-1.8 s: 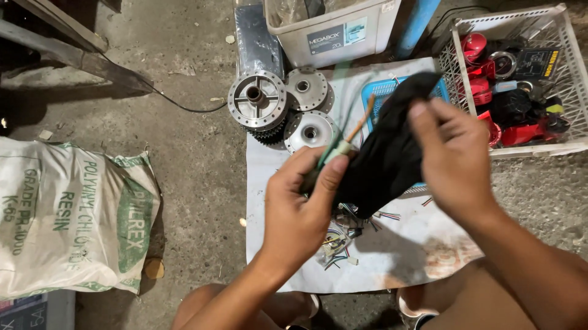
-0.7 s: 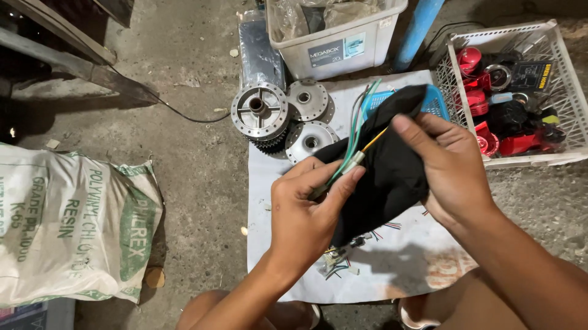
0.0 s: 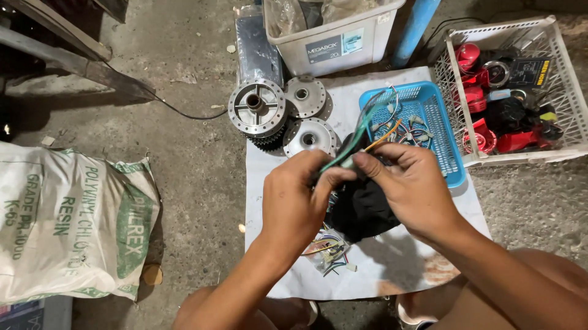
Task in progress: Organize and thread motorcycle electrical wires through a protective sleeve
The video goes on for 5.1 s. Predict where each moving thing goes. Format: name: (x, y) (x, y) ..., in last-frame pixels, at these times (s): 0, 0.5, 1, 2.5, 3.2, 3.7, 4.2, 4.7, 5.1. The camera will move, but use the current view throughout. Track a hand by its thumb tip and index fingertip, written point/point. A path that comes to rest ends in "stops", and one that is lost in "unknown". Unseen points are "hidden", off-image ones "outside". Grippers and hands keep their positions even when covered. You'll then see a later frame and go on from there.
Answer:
black cloth: (363, 204) (364, 193) (365, 191) (375, 195) (433, 181) (414, 176) (374, 183) (400, 167) (346, 192)
connector with green wires: (347, 148) (329, 158) (332, 151) (342, 149) (376, 130) (377, 113) (340, 127) (370, 139) (365, 132)
connector with yellow wire: (370, 147) (380, 149) (365, 147) (372, 144) (468, 109) hidden hidden hidden hidden
left hand: (348, 172)/(334, 175) (345, 168)/(347, 176) (345, 170)/(342, 157) (345, 167)/(345, 147) (394, 143)/(386, 129) (371, 131)/(387, 119) (350, 140)/(350, 120) (366, 163)/(371, 143) (353, 163)/(357, 146)
right hand: (358, 162)/(353, 166) (372, 164)/(367, 154) (366, 157)/(358, 157) (365, 159)/(359, 164) (464, 119)/(446, 130) (439, 123)/(419, 138) (381, 163)/(374, 133) (425, 133)/(431, 88) (363, 181)/(357, 153)

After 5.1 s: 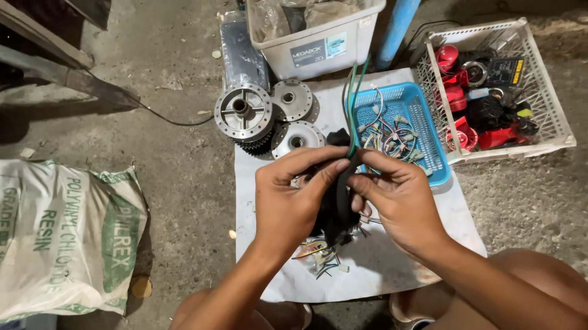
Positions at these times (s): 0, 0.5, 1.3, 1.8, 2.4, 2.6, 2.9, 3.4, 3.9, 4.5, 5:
black cloth: (336, 197) (354, 166) (358, 195) (400, 156) (359, 190) (358, 193) (358, 192) (378, 167) (436, 122) (354, 194) (356, 189)
connector with green wires: (353, 138) (364, 143) (362, 146) (368, 154) (359, 141) (360, 140) (360, 142) (374, 149) (362, 148) (355, 138) (361, 141)
left hand: (342, 169)/(346, 152) (339, 161)/(343, 148) (348, 176)/(346, 167) (345, 190)/(346, 177) (345, 179)/(342, 162) (341, 178)/(336, 162) (343, 178)/(340, 162) (354, 186)/(353, 174) (343, 189)/(340, 168) (334, 178)/(326, 153) (339, 181)/(334, 154)
right hand: (353, 185)/(346, 158) (376, 152)/(372, 138) (363, 159)/(349, 157) (436, 87)/(418, 95) (362, 155)/(351, 153) (362, 164)/(349, 151) (364, 164)/(353, 154) (398, 126)/(404, 138) (486, 65)/(478, 70) (359, 162)/(344, 157) (362, 161)/(350, 155)

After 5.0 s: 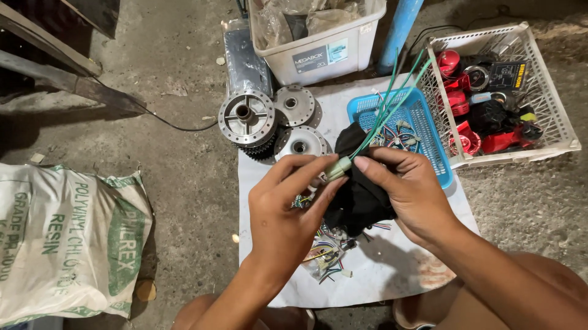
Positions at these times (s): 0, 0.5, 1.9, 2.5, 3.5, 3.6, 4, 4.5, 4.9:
black cloth: (358, 192) (360, 196) (351, 203) (355, 182) (358, 189) (358, 189) (369, 180) (389, 153) (362, 191)
left hand: (341, 184)/(335, 157) (343, 189)/(339, 171) (336, 185)/(338, 158) (335, 176)/(330, 154) (342, 185)/(342, 159) (339, 186)/(339, 160) (346, 188)/(344, 161) (334, 184)/(330, 159) (340, 189)/(340, 166)
right hand: (364, 165)/(352, 158) (364, 172)/(360, 155) (348, 169)/(341, 171) (369, 154)/(346, 171) (364, 158)/(349, 153) (361, 161)/(351, 160) (378, 141)/(372, 145) (406, 116)/(395, 113) (366, 156)/(355, 152)

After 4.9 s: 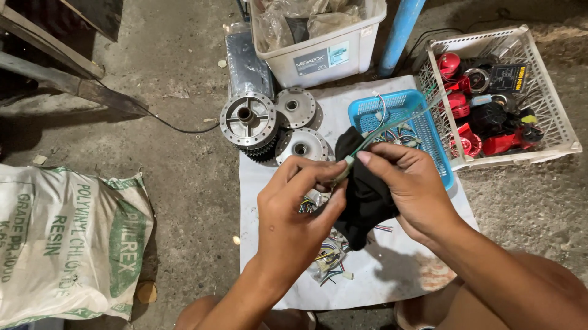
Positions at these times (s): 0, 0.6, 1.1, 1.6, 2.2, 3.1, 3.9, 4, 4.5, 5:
black cloth: (364, 194) (358, 200) (356, 205) (379, 172) (351, 209) (352, 203) (349, 210) stops
connector with green wires: (362, 144) (358, 144) (356, 141) (351, 135) (344, 146) (338, 150) (329, 149) (326, 147) (334, 142) (339, 144)
left hand: (342, 191)/(342, 168) (345, 187)/(341, 164) (329, 185)/(338, 164) (341, 185)/(341, 157) (338, 190)/(338, 173) (337, 192)/(331, 175) (322, 183)/(328, 169) (323, 178)/(327, 165) (331, 179)/(330, 171) (334, 183)/(333, 174)
right hand: (367, 159)/(356, 156) (360, 168)/(347, 164) (351, 182)/(339, 165) (391, 132)/(387, 126) (355, 170)/(344, 185) (350, 171)/(346, 171) (342, 188)/(343, 174) (338, 188)/(338, 166) (347, 184)/(344, 170) (349, 178)/(347, 180)

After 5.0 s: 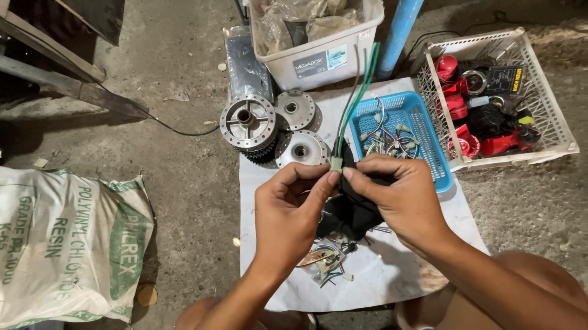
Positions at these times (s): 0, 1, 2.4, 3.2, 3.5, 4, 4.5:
connector with green wires: (339, 145) (335, 154) (302, 150) (306, 150) (307, 149) (310, 152) (318, 162)
left hand: (335, 182)/(334, 174) (330, 180)/(335, 173) (306, 160)/(315, 157) (318, 165)/(329, 150) (319, 166)/(329, 149) (324, 171)/(334, 153) (318, 161)/(338, 157)
right hand: (349, 179)/(347, 180) (350, 175)/(345, 173) (347, 181)/(336, 158) (342, 181)/(338, 167) (342, 182)/(341, 172) (345, 186)/(338, 163) (343, 183)/(337, 160)

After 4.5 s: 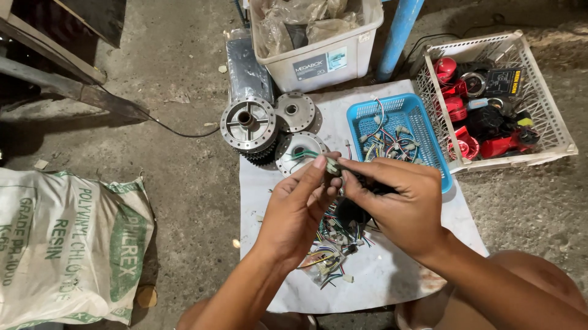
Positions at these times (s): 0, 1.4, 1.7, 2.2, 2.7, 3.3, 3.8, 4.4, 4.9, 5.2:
connector with green wires: (320, 162) (312, 156) (320, 156) (321, 156) (314, 153) (313, 157) (310, 163) (307, 161) stops
left hand: (320, 161)/(340, 158) (315, 162)/(328, 158) (309, 150)/(331, 145) (315, 156)/(335, 149) (310, 159)/(326, 152) (315, 156)/(327, 151) (327, 166)/(331, 169) (319, 159)/(323, 170) (321, 159)/(319, 161) (321, 159)/(321, 159)
right hand: (345, 183)/(339, 160) (336, 182)/(327, 179) (358, 154)/(351, 151) (338, 177)/(327, 170) (340, 180)/(325, 175) (346, 171)/(343, 168) (344, 178)/(341, 176) (348, 188)/(335, 171) (348, 176)/(338, 168) (347, 179)/(345, 169)

